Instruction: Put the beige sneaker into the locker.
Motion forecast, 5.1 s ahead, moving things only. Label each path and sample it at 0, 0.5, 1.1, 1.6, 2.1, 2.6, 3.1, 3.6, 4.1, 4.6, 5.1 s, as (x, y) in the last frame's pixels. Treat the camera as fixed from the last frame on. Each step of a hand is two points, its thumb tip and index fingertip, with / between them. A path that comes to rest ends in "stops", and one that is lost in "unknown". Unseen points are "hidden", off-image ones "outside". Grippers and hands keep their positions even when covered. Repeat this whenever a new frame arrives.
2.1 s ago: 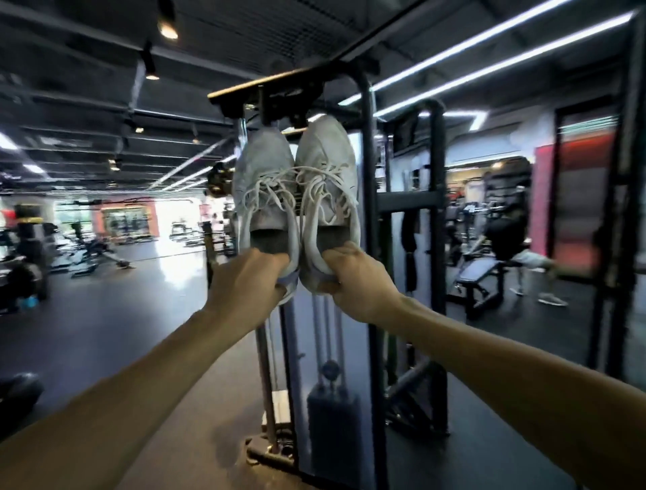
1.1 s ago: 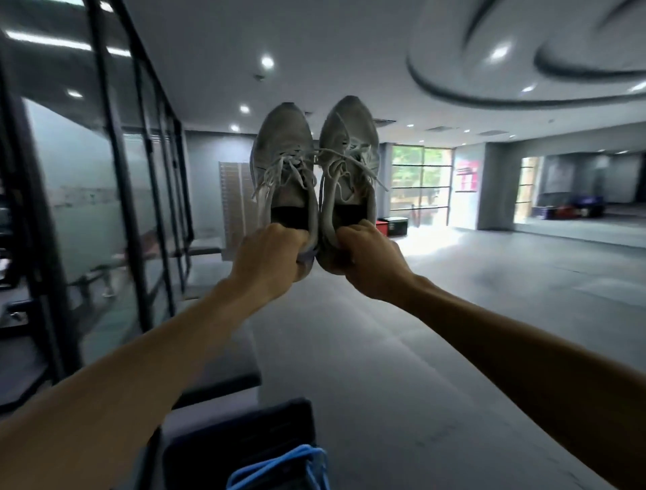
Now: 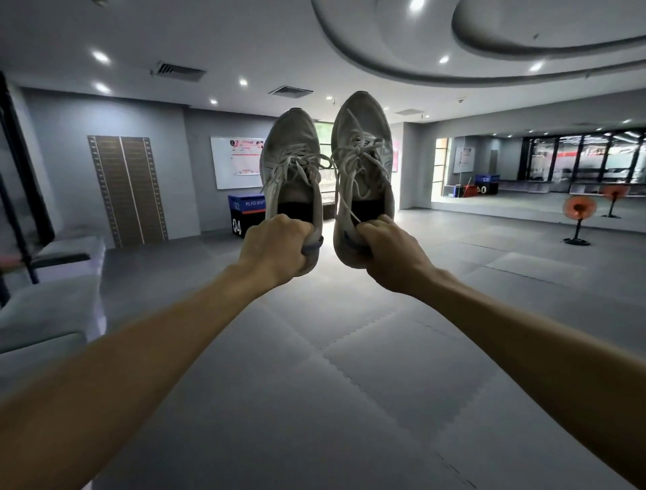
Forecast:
beige sneaker: (292, 186) (289, 173) (255, 170) (230, 172) (163, 173) (100, 178) (86, 190) (76, 224) (82, 288) (125, 323) (151, 347)
beige sneaker: (362, 176) (316, 172) (280, 168) (245, 171) (178, 173) (102, 178) (87, 188) (71, 221) (83, 281) (115, 319) (144, 343)
left hand: (310, 248)/(302, 245) (297, 206)/(291, 206) (259, 194)/(257, 193) (231, 191)/(230, 190) (169, 191)/(169, 190) (113, 198)/(114, 196) (103, 209)/(106, 207) (96, 245)/(98, 244) (101, 300)/(100, 300) (139, 332)/(141, 330) (163, 352)/(165, 352)
right hand: (364, 246)/(364, 243) (315, 210)/(318, 210) (279, 193)/(283, 193) (245, 191)/(249, 191) (186, 191)/(187, 192) (117, 200)/(120, 198) (104, 210)/(106, 207) (91, 246)/(92, 244) (98, 299)/(100, 298) (134, 334)/(135, 332) (160, 352)/(162, 348)

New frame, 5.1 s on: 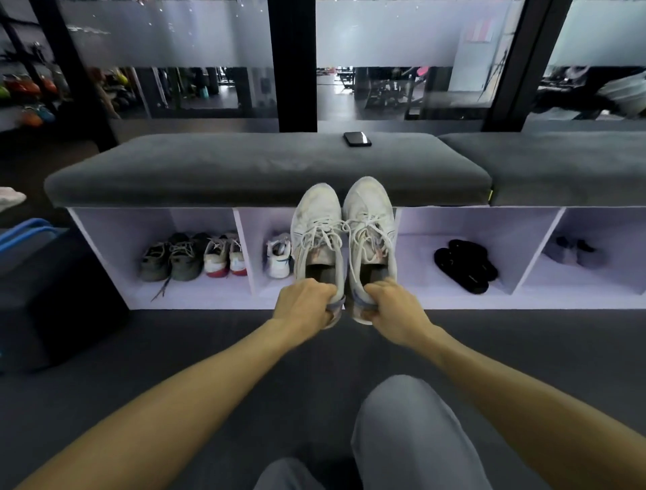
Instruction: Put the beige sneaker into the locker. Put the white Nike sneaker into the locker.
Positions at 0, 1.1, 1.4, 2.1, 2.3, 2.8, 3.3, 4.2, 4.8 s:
beige sneaker: (318, 250) (331, 253) (333, 250) (332, 238) (334, 235) (334, 235) (334, 235) (334, 235) hidden
beige sneaker: (370, 245) (358, 254) (357, 252) (353, 240) (359, 237) (359, 237) (359, 237) (359, 237) hidden
left hand: (336, 305)/(325, 305) (336, 275)/(335, 268) (338, 268)/(338, 261) (342, 265)/(341, 251) (347, 265)/(344, 252) (390, 159)/(384, 136) outside unknown
right hand: (368, 311)/(373, 308) (358, 275)/(355, 264) (355, 271)/(354, 262) (345, 260)/(348, 249) (349, 257)/(353, 250) (389, 144)/(398, 135) outside unknown

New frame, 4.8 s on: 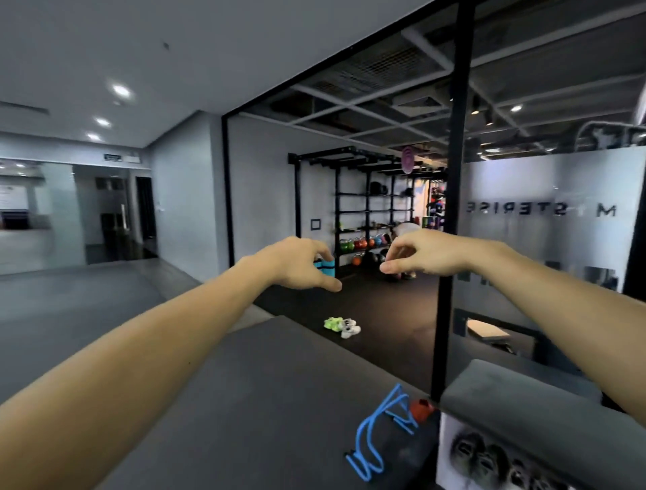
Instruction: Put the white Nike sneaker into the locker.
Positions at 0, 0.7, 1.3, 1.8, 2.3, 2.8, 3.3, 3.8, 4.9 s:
left hand: (345, 285)/(333, 258) (279, 247)/(277, 236) (282, 224)/(282, 217) (307, 220)/(308, 215) (319, 218)/(320, 215) (330, 217)/(332, 214) (339, 217)/(341, 215) (347, 226)/(350, 224) (348, 311)/(352, 309)
right hand: (379, 268)/(386, 268) (289, 241)/(296, 243) (292, 224)/(297, 225) (313, 221)/(318, 221) (324, 219)/(328, 219) (336, 216)/(340, 216) (345, 217)/(348, 217) (352, 225)/(355, 225) (352, 310)/(356, 312)

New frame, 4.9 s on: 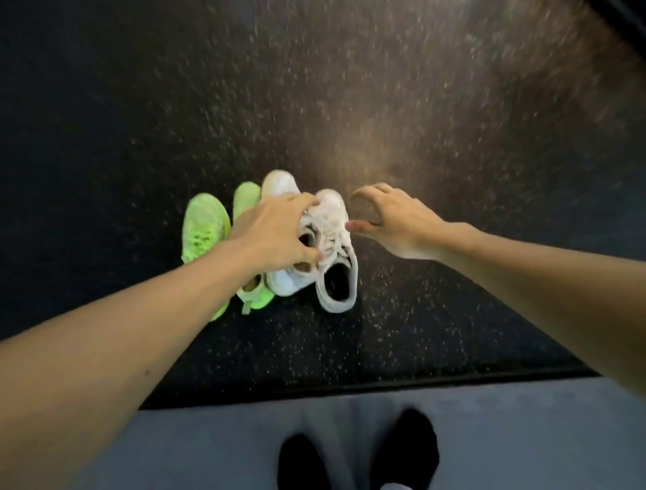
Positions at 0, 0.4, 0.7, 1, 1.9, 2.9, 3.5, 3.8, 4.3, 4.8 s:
white Nike sneaker: (334, 251) (333, 246) (332, 246) (354, 235) hidden hidden hidden hidden hidden hidden
left hand: (327, 257)/(321, 204) (303, 279)/(307, 269) (296, 275)/(303, 276) (292, 306)/(291, 301) unknown
right hand: (342, 226)/(348, 199) (326, 319)/(336, 294) (343, 307)/(334, 302) (363, 301)/(354, 295) unknown

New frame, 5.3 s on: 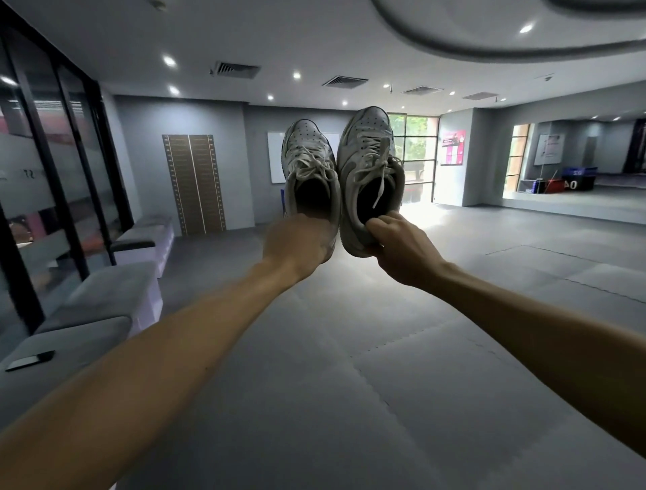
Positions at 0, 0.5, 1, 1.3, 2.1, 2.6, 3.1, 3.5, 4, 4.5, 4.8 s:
white Nike sneaker: (310, 180) (317, 170) (302, 166) (295, 165) (261, 166) (250, 164) (226, 166) (200, 168) (179, 172) (168, 189) (161, 211)
white Nike sneaker: (369, 180) (347, 169) (322, 166) (311, 165) (273, 167) (259, 164) (234, 167) (205, 168) (183, 171) (170, 188) (162, 209)
left hand: (329, 234)/(322, 237) (324, 198)/(320, 201) (309, 187)/(304, 187) (301, 183)/(296, 183) (266, 179)/(263, 179) (253, 175)/(251, 175) (229, 175)/(226, 175) (204, 178)/(202, 178) (188, 180)/(187, 181) (177, 199)/(178, 198) (170, 220)/(171, 220)
right hand: (381, 244)/(378, 242) (354, 204)/(351, 202) (327, 188)/(326, 187) (315, 184)/(313, 183) (276, 181)/(276, 179) (262, 176)/(261, 175) (237, 178)/(237, 177) (211, 179)/(213, 178) (190, 182)/(193, 181) (177, 200)/(180, 198) (169, 220)/(172, 219)

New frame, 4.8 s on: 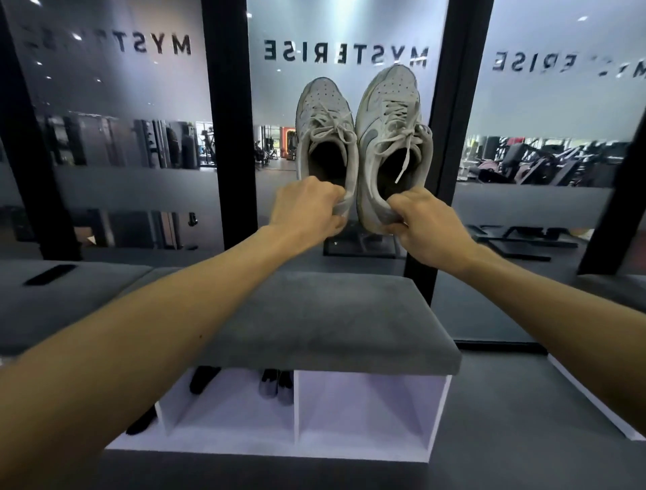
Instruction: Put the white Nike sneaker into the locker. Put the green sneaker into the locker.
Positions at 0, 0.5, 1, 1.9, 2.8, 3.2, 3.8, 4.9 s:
white Nike sneaker: (327, 149) (305, 343) (312, 471) (318, 390) (315, 391) (316, 393) (316, 393) hidden
white Nike sneaker: (393, 147) (356, 341) (357, 474) (343, 395) (336, 395) (340, 400) (340, 400) hidden
left hand: (345, 217)/(329, 214) (318, 408)/(304, 406) outside (323, 415)/(322, 411) (327, 428)/(327, 404) (337, 429)/(334, 407) (392, 184)/(381, 149) unknown
right hand: (395, 228)/(404, 224) (360, 411)/(366, 417) outside (345, 420)/(342, 416) (332, 422)/(334, 399) (339, 424)/(343, 401) (395, 179)/(399, 137) unknown

